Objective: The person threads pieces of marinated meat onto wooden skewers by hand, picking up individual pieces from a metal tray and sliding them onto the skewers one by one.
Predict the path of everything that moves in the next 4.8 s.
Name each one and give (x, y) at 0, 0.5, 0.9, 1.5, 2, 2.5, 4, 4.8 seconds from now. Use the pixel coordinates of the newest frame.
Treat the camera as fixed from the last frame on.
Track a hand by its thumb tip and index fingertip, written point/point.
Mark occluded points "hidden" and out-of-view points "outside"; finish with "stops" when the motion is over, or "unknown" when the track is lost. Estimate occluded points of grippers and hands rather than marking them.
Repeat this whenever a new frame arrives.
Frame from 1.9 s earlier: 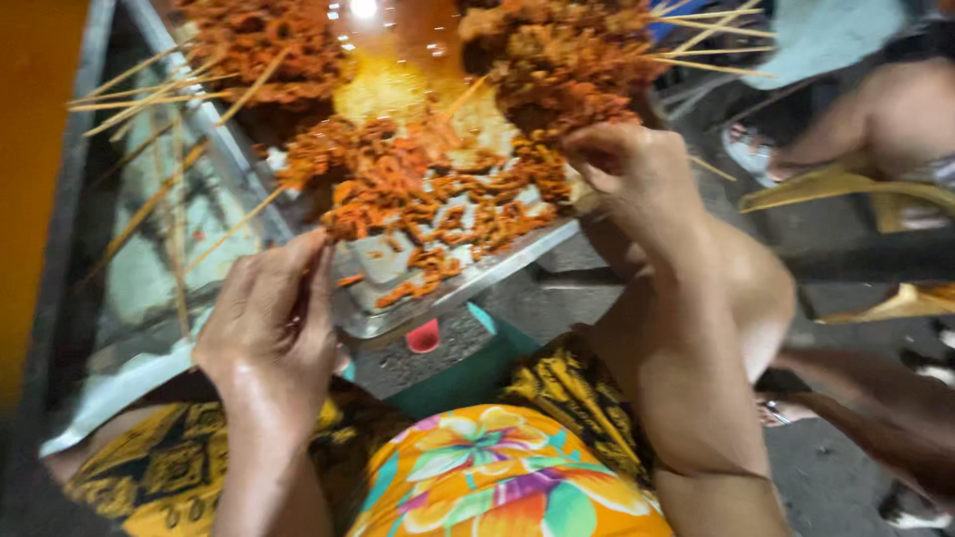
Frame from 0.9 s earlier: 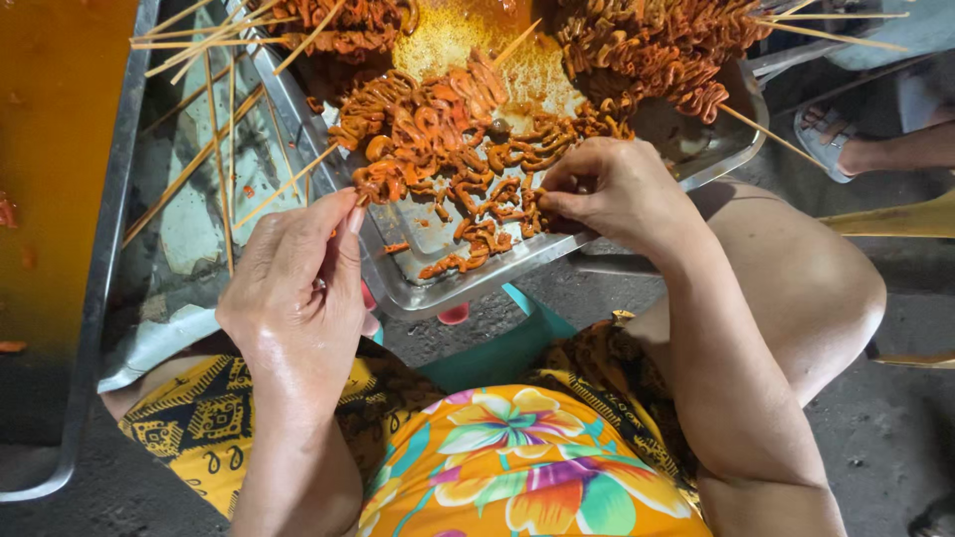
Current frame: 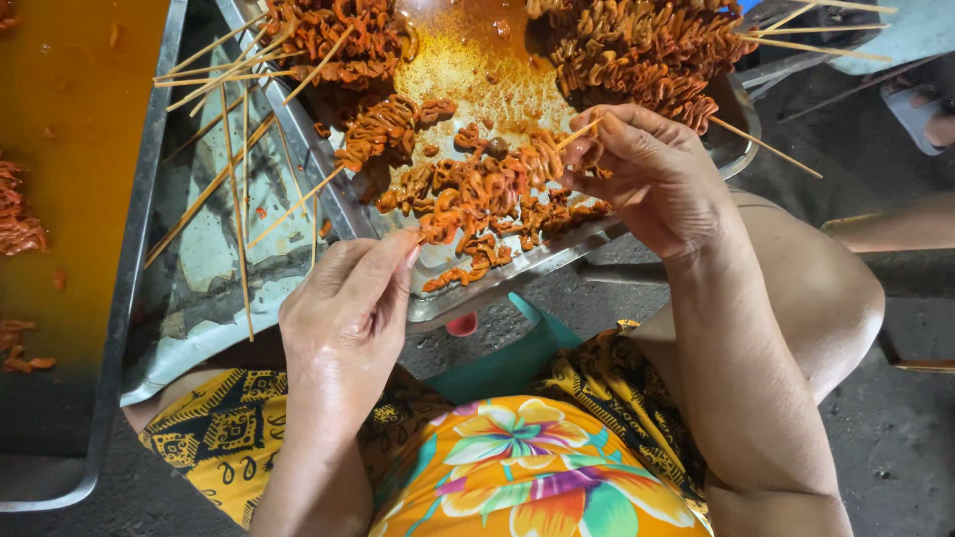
wooden skewer loaded with orange meat: (489, 185) (491, 190) (491, 198) (495, 195) (450, 174) (428, 160) (376, 164) (463, 188)
curly strip of marinated meat: (591, 140) (595, 144) (589, 147) (557, 160) hidden hidden hidden hidden
curly strip of marinated meat: hidden hidden hidden hidden hidden hidden (525, 169) (582, 140)
left hand: (412, 256)/(410, 236) (414, 255)/(409, 239) (402, 302)/(413, 249) (420, 277)/(415, 245) (375, 258)/(367, 235) (351, 245)/(339, 228) (312, 252)/(301, 232) (381, 264)/(374, 245)
right hand: (620, 120)/(595, 117) (626, 123)/(599, 121) (616, 128)/(599, 125) (631, 119)/(588, 114) (635, 133)/(623, 111) (567, 170)/(568, 159) (553, 171)/(535, 161) (604, 131)/(594, 110)

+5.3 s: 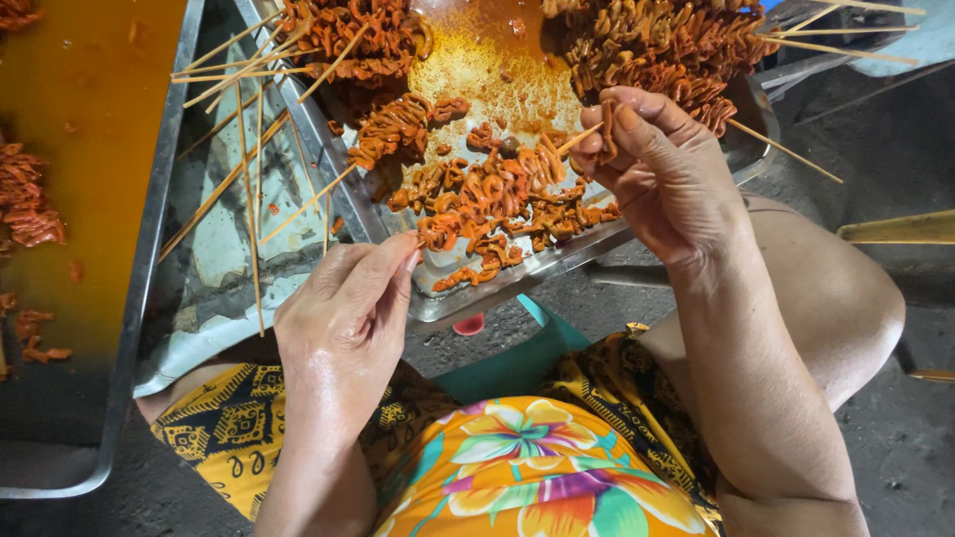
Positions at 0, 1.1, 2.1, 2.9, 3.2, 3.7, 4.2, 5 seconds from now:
wooden skewer loaded with orange meat: (489, 191) (507, 190) (491, 180) (484, 199) (451, 199) (467, 186) (516, 175) (527, 181)
curly strip of marinated meat: (607, 128) (591, 139) (589, 119) (581, 129) (539, 132) (519, 134) (597, 113) (606, 112)
left hand: (412, 258)/(407, 240) (427, 269)/(429, 239) (414, 256)/(412, 236) (394, 279)/(392, 252) (407, 272)/(410, 248) (526, 256)/(534, 230) (438, 247)/(442, 222) (450, 252)/(455, 227)
right hand: (633, 115)/(621, 101) (600, 129)/(601, 108) (628, 117)/(617, 98) (605, 123)/(603, 99) (558, 141)/(545, 122) (551, 126)/(529, 105) (631, 101)/(619, 94) (650, 107)/(636, 101)

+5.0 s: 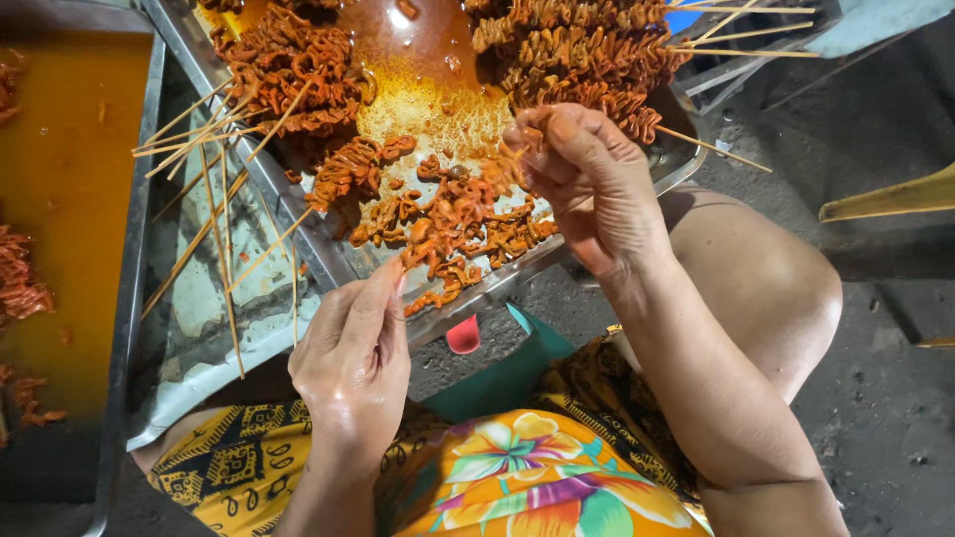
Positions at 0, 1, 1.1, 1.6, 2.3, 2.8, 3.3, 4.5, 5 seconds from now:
wooden skewer loaded with orange meat: (460, 209) (443, 197) (402, 186) (348, 172) (402, 197) (431, 212) (437, 215) (435, 204) (436, 206)
curly strip of marinated meat: (528, 134) (490, 151) hidden hidden hidden hidden hidden hidden hidden
curly strip of marinated meat: hidden hidden hidden (431, 219) (500, 162) (521, 154) (526, 144) (513, 133) (516, 139)
left hand: (394, 286)/(392, 262) (377, 271)/(370, 258) (343, 266)/(334, 258) (294, 271)/(284, 257) (334, 286)/(322, 272) (359, 291)/(346, 275) (365, 289)/(354, 276) stops
right hand: (567, 125)/(555, 120) (515, 151)/(505, 123) (507, 169)/(507, 121) (439, 220)/(442, 207) (519, 156)/(507, 149) (540, 146)/(522, 124) (552, 138)/(538, 123) (543, 135)/(525, 138) (557, 126)/(534, 126)

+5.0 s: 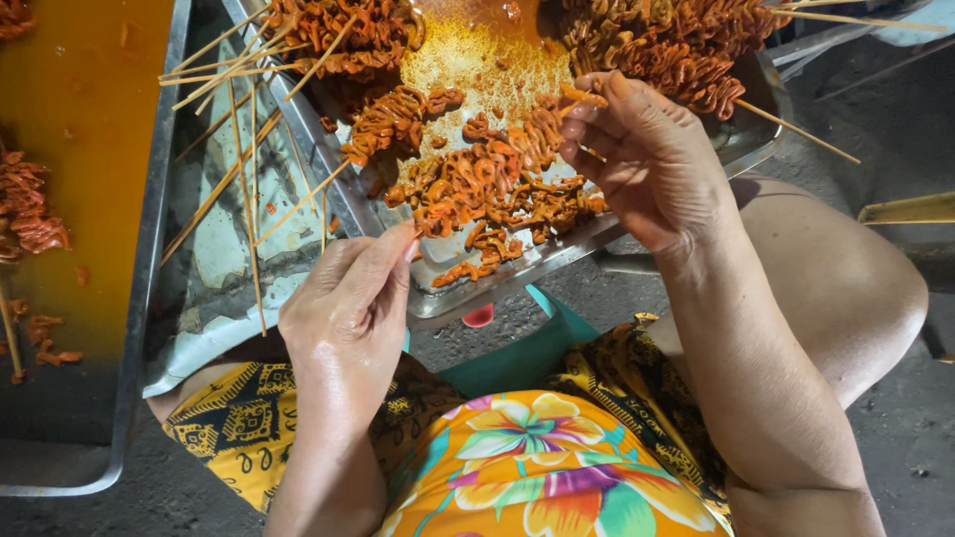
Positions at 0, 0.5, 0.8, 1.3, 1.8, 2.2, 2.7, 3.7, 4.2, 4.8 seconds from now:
wooden skewer loaded with orange meat: (489, 167) (483, 165) (486, 165) (483, 167) (478, 153) (491, 165) (482, 148) (495, 165) (479, 155) (517, 157)
curly strip of marinated meat: (582, 98) (578, 92) (579, 91) (591, 76) (587, 77) (602, 68) (597, 63) (596, 76) (558, 81) (581, 106)
left hand: (407, 249)/(402, 230) (397, 245)/(391, 225) (401, 245)/(395, 224) (396, 248)/(391, 229) (397, 242)/(391, 225) (401, 247)/(394, 227) (399, 237)/(393, 215) (399, 265)/(407, 224) (380, 257)/(390, 224) (429, 240)/(432, 210)
right hand: (632, 87)/(603, 86) (614, 97)/(597, 76) (614, 98)/(597, 74) (625, 86)/(623, 69) (631, 95)/(624, 77) (640, 84)/(636, 64) (633, 81)/(625, 57) (629, 66)/(620, 43) (596, 79)/(577, 61) (611, 105)/(578, 88)

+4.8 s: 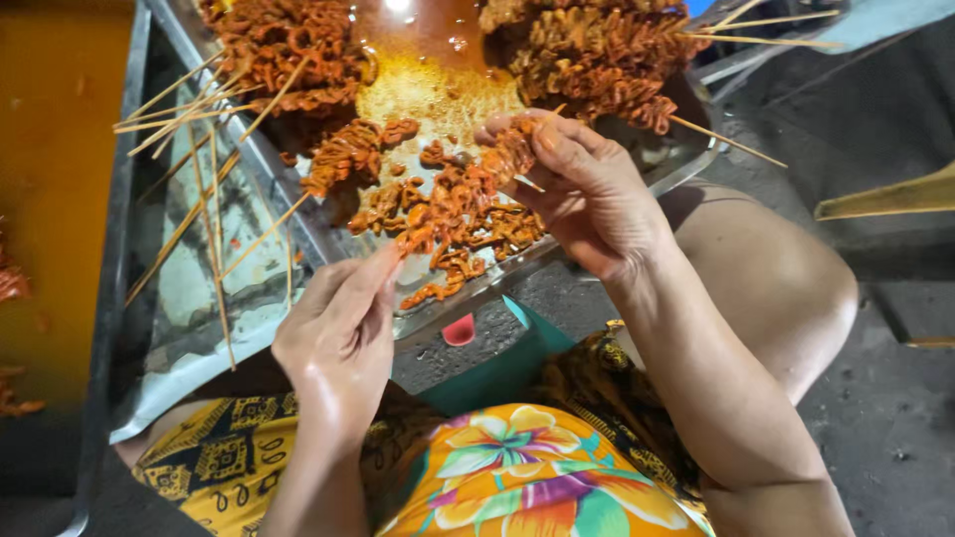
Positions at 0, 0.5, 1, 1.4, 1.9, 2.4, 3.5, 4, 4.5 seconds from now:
wooden skewer loaded with orange meat: (466, 191) (457, 176) (329, 158) (361, 162) (338, 162) (346, 167) (365, 166) (380, 168) (413, 186)
curly strip of marinated meat: hidden hidden hidden hidden hidden hidden hidden (484, 173) (512, 154)
left hand: (388, 275)/(387, 247) (389, 260)/(378, 242) (274, 255)/(261, 250) (302, 260)/(285, 246) (281, 258)/(267, 250) (289, 254)/(275, 246) (307, 260)/(295, 245) (313, 266)/(305, 251) (337, 272)/(332, 254)
right hand: (547, 138)/(518, 123) (617, 95)/(575, 94) (567, 173)/(555, 152) (449, 205)/(435, 185) (506, 177)/(503, 168) (516, 198)/(511, 180) (451, 232)/(468, 210) (507, 169)/(503, 157) (535, 148)/(522, 128)

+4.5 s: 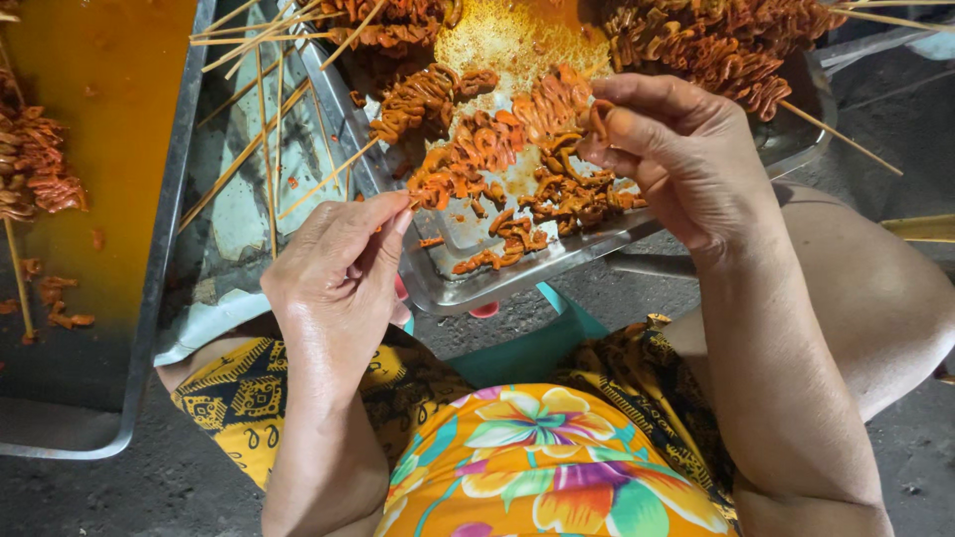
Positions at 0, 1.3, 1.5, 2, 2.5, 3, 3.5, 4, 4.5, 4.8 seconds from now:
wooden skewer loaded with orange meat: (500, 137) (526, 159) (530, 163) (520, 162) (522, 159) (532, 154) (536, 152) (541, 157) (560, 148) (554, 153)
curly strip of marinated meat: (600, 119) (650, 96) (646, 97) (631, 88) (637, 86) (647, 70) (652, 70) (638, 80) (647, 82) (634, 82)
left hand: (407, 218)/(405, 197) (427, 233)/(423, 214) (433, 232)/(426, 214) (422, 232)/(420, 215) (423, 233)/(421, 212) (434, 230)/(429, 213) (437, 234)/(434, 209) (431, 255)/(437, 217) (462, 233)/(457, 215) (468, 227)/(466, 209)
right hand: (628, 116)/(616, 92) (665, 100)/(654, 66) (664, 97)/(650, 70) (661, 94)/(645, 64) (676, 83)/(666, 69) (679, 81)/(673, 66) (678, 80)/(681, 73) (667, 92)/(667, 77) (665, 111)/(662, 84) (641, 109)/(646, 72)

